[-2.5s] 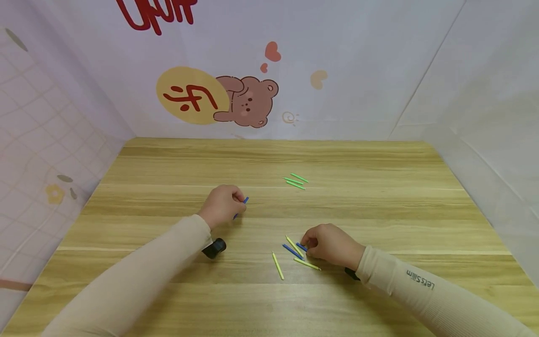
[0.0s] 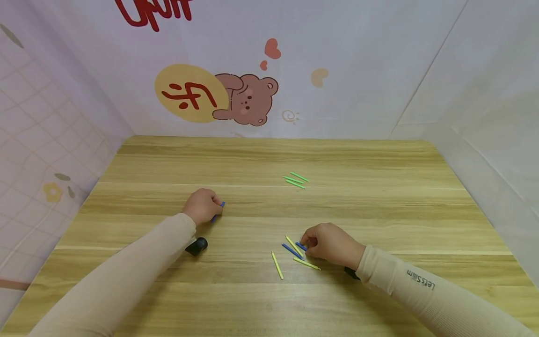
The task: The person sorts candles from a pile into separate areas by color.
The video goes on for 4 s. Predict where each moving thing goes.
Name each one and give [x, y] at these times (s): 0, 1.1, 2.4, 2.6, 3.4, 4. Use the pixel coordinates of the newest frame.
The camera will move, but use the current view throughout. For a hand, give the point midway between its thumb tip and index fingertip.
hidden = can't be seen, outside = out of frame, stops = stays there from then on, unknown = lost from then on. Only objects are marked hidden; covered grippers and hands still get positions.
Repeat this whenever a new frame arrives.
blue candle: [305, 248] [305, 247] [305, 248] [305, 248] [306, 247] [303, 234]
right hand: [308, 252] [307, 252] [308, 252] [308, 252] [310, 251] [305, 237]

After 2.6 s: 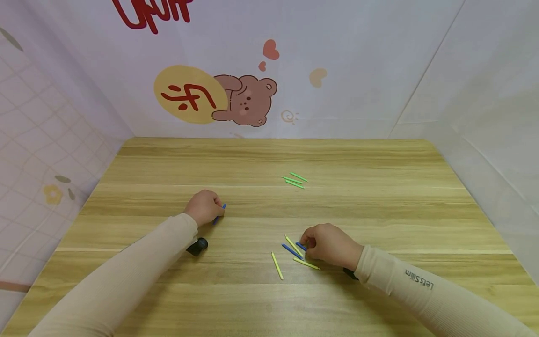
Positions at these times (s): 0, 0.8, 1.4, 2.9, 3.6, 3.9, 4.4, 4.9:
blue candle: [305, 248] [305, 247] [302, 234] [252, 204] [236, 206] [233, 209] [231, 209] [229, 211]
right hand: [308, 253] [309, 251] [304, 237] [254, 205] [236, 208] [233, 210] [231, 212] [230, 214]

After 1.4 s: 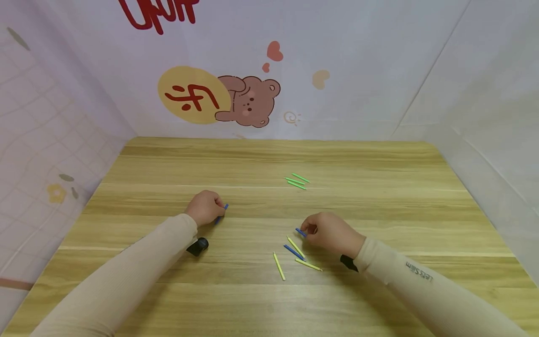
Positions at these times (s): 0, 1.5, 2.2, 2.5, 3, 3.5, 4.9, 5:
blue candle: [305, 235] [255, 204] [239, 206] [236, 209] [233, 209] [232, 211] stops
right hand: [307, 238] [256, 205] [239, 208] [236, 210] [234, 212] stops

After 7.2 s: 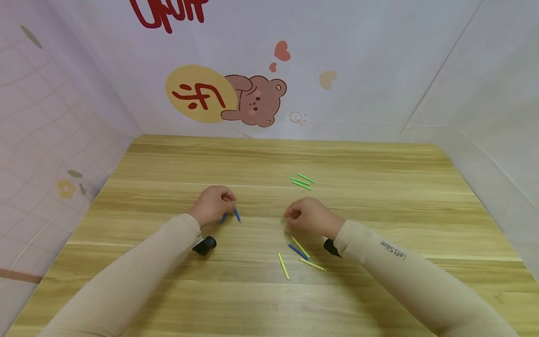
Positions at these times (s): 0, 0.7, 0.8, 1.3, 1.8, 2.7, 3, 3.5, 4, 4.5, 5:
left hand: [233, 205] [254, 213] [257, 214] [271, 220] [277, 225] [289, 238] [293, 244] [295, 251] [295, 254] [294, 255] [290, 251]
right hand: [289, 223] [302, 237] [303, 239] [311, 250] [313, 262] [316, 267] stops

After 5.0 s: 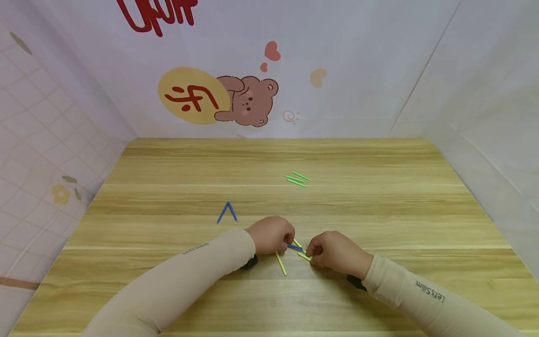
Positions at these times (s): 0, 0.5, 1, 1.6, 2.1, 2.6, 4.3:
blue candle: [291, 247] [281, 232] [257, 222] [248, 211] [245, 209] [243, 210] [239, 210]
left hand: [286, 248] [275, 236] [253, 227] [243, 215] [241, 214] [238, 216] [237, 216]

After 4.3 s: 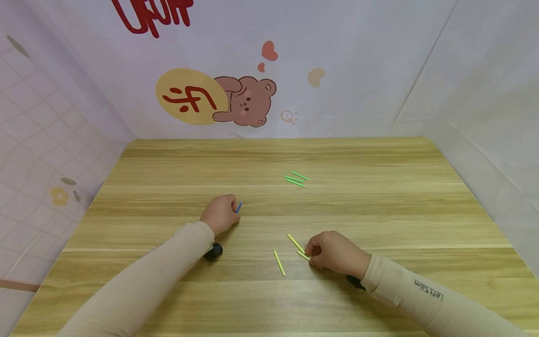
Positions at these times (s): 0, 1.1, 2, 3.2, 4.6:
yellow candle: [308, 258] [309, 260] [309, 260] [310, 259] [339, 221]
left hand: [235, 217] [235, 217] [259, 229] [274, 256] [277, 259]
right hand: [311, 262] [312, 262] [312, 264] [314, 263] [342, 224]

